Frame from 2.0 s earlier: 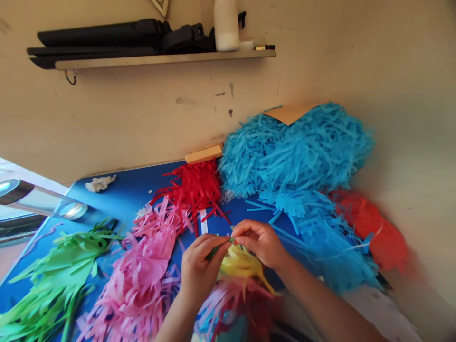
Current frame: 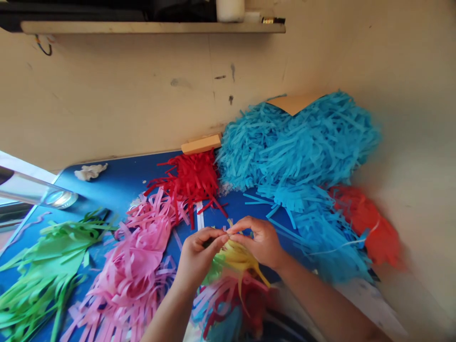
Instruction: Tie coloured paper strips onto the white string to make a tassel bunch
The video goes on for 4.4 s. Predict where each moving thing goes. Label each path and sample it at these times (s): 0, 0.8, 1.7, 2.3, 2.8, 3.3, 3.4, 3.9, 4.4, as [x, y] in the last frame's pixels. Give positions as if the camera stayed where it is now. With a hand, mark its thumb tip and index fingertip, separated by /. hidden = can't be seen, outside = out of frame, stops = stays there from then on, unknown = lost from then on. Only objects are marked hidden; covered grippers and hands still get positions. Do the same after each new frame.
green paper tassel: [215, 264] [211, 262] [210, 252] [209, 245] [216, 240] [230, 243] [231, 242] [231, 249] [224, 254]
left hand: [227, 236]/[227, 240] [220, 231]/[219, 234] [212, 234]/[212, 238] [215, 231]/[214, 237] [224, 236]/[226, 239] [229, 243]/[236, 238] [229, 244]/[238, 237] [233, 251]/[236, 247] [233, 254]/[234, 249]
right hand: [229, 235]/[230, 233] [223, 231]/[224, 229] [223, 230]/[225, 226] [233, 206]/[226, 205] [229, 231]/[225, 228] [239, 238]/[239, 236] [239, 239]/[240, 237] [242, 242]/[239, 242] [239, 246]/[238, 248]

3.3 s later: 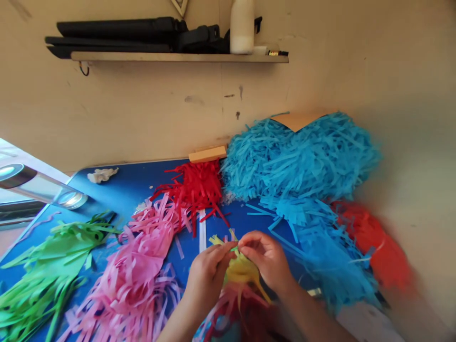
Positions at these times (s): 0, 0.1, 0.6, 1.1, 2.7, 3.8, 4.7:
green paper tassel: [232, 252] [234, 251] [233, 259] [227, 263] [213, 294] outside hidden
white string: [356, 260] [356, 260] [356, 260] [356, 260] [355, 312] outside hidden
left hand: [231, 252]/[239, 248] [232, 253]/[240, 246] [235, 260]/[238, 257] [235, 263]/[236, 258] [233, 319]/[241, 329] outside unknown
right hand: [241, 247]/[241, 245] [242, 248]/[242, 247] [244, 252]/[241, 251] [241, 255]/[241, 257] [249, 321]/[247, 329] outside unknown

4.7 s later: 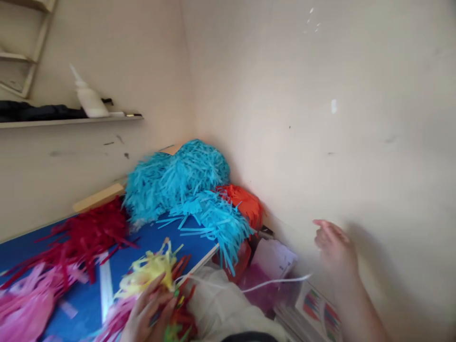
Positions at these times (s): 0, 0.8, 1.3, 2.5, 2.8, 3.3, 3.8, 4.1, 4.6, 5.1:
multicoloured paper tassel bunch: [150, 283] [150, 283] [150, 283] outside outside [167, 240] [192, 264] [168, 320] outside outside
white string: hidden [178, 314] hidden [172, 307] [144, 293] [203, 238] [113, 331] outside [145, 279] [192, 313]
right hand: [320, 221]/[314, 222] [171, 327]/[178, 340] [179, 332]/[182, 335] unknown

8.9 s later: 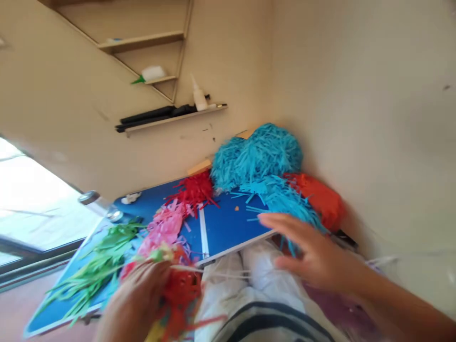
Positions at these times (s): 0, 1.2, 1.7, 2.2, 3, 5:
multicoloured paper tassel bunch: [171, 290] [229, 249] [215, 265] [210, 253] [202, 236] hidden
white string: [228, 275] [223, 230] [231, 247] [238, 263] [181, 265] [223, 240]
left hand: [174, 268]/[175, 260] [241, 258]/[236, 238] unknown
right hand: [274, 254]/[261, 219] [218, 244]/[218, 239] [227, 255]/[230, 257] [291, 250]/[296, 258] [209, 255]/[203, 262] [226, 260]/[222, 270]

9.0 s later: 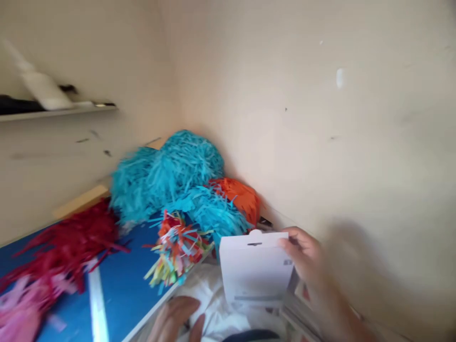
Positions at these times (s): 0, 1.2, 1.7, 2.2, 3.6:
white card with hanging slot: [256, 269] hidden hidden outside outside
packet with printed tassel picture: hidden hidden [242, 315] [218, 339] hidden

